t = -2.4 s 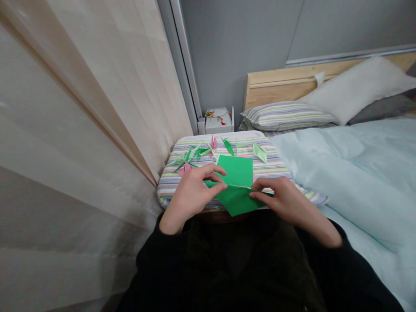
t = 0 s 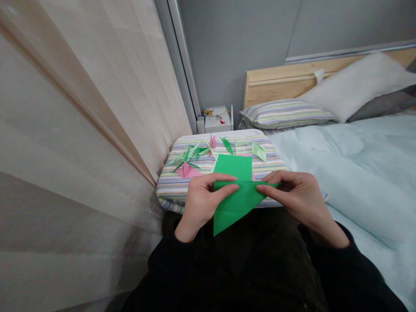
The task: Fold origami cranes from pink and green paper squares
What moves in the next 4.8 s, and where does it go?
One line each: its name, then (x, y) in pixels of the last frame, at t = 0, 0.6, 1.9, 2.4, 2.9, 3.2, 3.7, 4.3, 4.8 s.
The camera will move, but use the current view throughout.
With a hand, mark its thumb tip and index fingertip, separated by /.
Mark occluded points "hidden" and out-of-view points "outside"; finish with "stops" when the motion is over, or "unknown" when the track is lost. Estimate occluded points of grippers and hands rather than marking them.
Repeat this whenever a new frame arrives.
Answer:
creased green origami paper: (237, 201) (244, 199) (248, 228) (249, 233) (251, 234) (251, 237) (245, 218) (250, 221) (254, 222)
left hand: (239, 186)/(236, 179) (242, 188)/(237, 180) (258, 181)/(254, 179) (259, 181)/(252, 184) (252, 175)/(245, 181) (254, 182)/(249, 182) (249, 179)/(243, 184) (241, 171)/(241, 184) (251, 190)/(245, 195)
right hand: (256, 186)/(265, 191) (262, 177)/(276, 167) (246, 185)/(245, 193) (243, 189)/(246, 199) (240, 191)/(249, 203) (241, 192)/(248, 204) (242, 186)/(241, 195) (243, 186)/(241, 195) (247, 183)/(248, 188)

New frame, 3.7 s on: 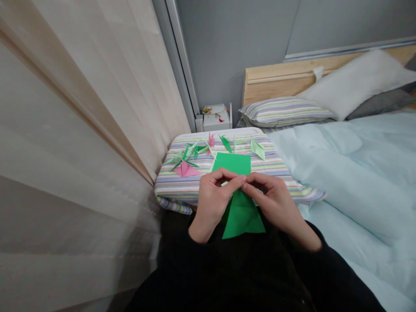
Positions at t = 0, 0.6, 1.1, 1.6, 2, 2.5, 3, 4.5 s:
creased green origami paper: (243, 217) (248, 219) (252, 220) (251, 220) (248, 214) (247, 216) (247, 215) (241, 188)
left hand: (247, 177)/(241, 182) (239, 169)/(239, 182) (250, 188)/(243, 193) (242, 178)/(238, 183) (239, 175)/(234, 178) (239, 175)/(236, 178) (234, 171)/(235, 175) (222, 175)/(218, 173)
right hand: (241, 184)/(239, 193) (241, 184)/(239, 194) (245, 181)/(246, 186) (239, 186)/(239, 192) (242, 186)/(244, 192) (242, 186)/(243, 192) (242, 187)/(243, 193) (259, 169)/(263, 171)

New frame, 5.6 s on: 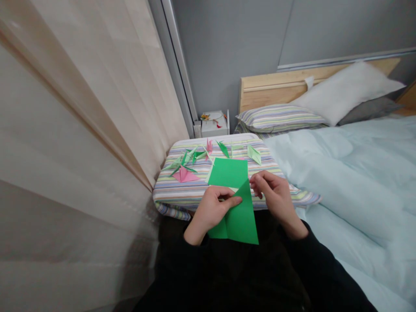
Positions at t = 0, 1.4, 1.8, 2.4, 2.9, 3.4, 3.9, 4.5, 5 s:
creased green origami paper: (239, 218) (239, 217) (238, 216) (237, 220) (239, 216) (249, 210) (243, 199) (240, 197) (241, 206)
left hand: (245, 198)/(237, 208) (240, 185)/(239, 189) (241, 187)/(238, 190) (240, 185)/(237, 187) (240, 186)/(239, 191) (245, 193)/(243, 198) (234, 193)/(234, 198) (227, 186)/(227, 191) (243, 182)/(234, 178)
right hand: (252, 175)/(251, 185) (241, 191)/(241, 196) (241, 191)/(241, 195) (238, 198)/(240, 205) (242, 187)/(243, 195) (252, 178)/(253, 186) (257, 174)/(259, 163) (251, 188)/(250, 194) (243, 191)/(240, 195)

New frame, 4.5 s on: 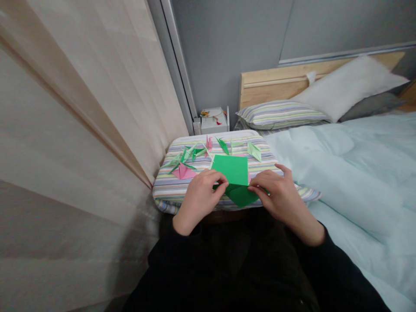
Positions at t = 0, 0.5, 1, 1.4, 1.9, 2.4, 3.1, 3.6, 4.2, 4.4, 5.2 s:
creased green origami paper: (240, 194) (241, 203) (242, 204) (245, 213) (246, 208) (246, 208) (242, 211) (232, 197) (218, 184) (213, 182) (222, 187)
left hand: (227, 183)/(227, 188) (243, 179)/(234, 175) (243, 179)/(239, 182) (243, 180)/(241, 182) (245, 182)/(240, 182) (244, 181)/(239, 181) (240, 182)/(237, 183) (217, 165)/(215, 167) (192, 159)/(190, 163) (184, 159)/(184, 163) (201, 160)/(202, 162)
right hand: (251, 185)/(250, 191) (243, 188)/(240, 192) (242, 185)/(240, 190) (240, 185)/(239, 188) (243, 183)/(243, 186) (242, 183)/(241, 187) (238, 186)/(238, 190) (239, 189)/(239, 193) (252, 186)/(254, 190) (260, 182)/(261, 186) (243, 186)/(230, 175)

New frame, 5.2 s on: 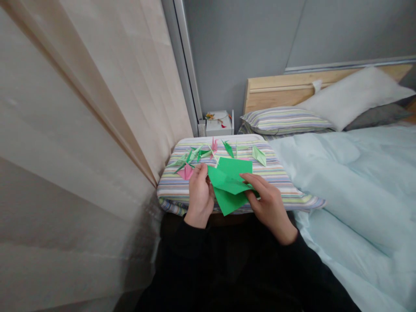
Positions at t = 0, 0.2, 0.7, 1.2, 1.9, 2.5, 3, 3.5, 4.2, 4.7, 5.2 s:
creased green origami paper: (229, 189) (234, 182) (242, 163) (236, 160) (232, 165) (235, 164) (238, 166) stops
left hand: (209, 161)/(209, 163) (218, 165)/(218, 160) (253, 179)/(247, 172) (231, 161)/(230, 158) (225, 160)/(232, 164) (235, 169)/(229, 168) (230, 163)/(225, 163) (228, 160)/(223, 167) (232, 164)/(228, 164) (230, 163)/(228, 168) (231, 164)/(224, 174)
right hand: (249, 189)/(237, 177) (250, 180)/(244, 181) (248, 173)/(242, 176) (246, 163)/(248, 163) (247, 172)/(235, 158) (249, 164)/(243, 154) (245, 169)/(248, 178) (240, 170)/(246, 177) stops

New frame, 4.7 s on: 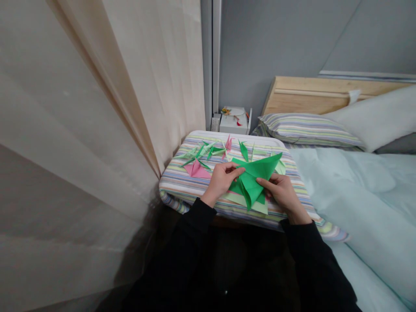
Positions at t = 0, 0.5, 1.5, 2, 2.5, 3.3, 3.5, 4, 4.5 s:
creased green origami paper: (254, 177) (254, 176) (250, 176) (254, 184) (247, 191) stops
left hand: (248, 169)/(242, 174) (248, 170)/(237, 179) (245, 168)/(244, 166) (251, 175)/(252, 166) (251, 175)/(255, 173) (251, 172)/(252, 176) (251, 172)/(251, 177) (252, 173)/(245, 181) (251, 172)/(242, 183)
right hand: (256, 179)/(262, 188) (257, 179)/(264, 189) (255, 180)/(262, 188) (264, 169)/(265, 168) (251, 174)/(255, 178) (252, 170)/(255, 174) stops

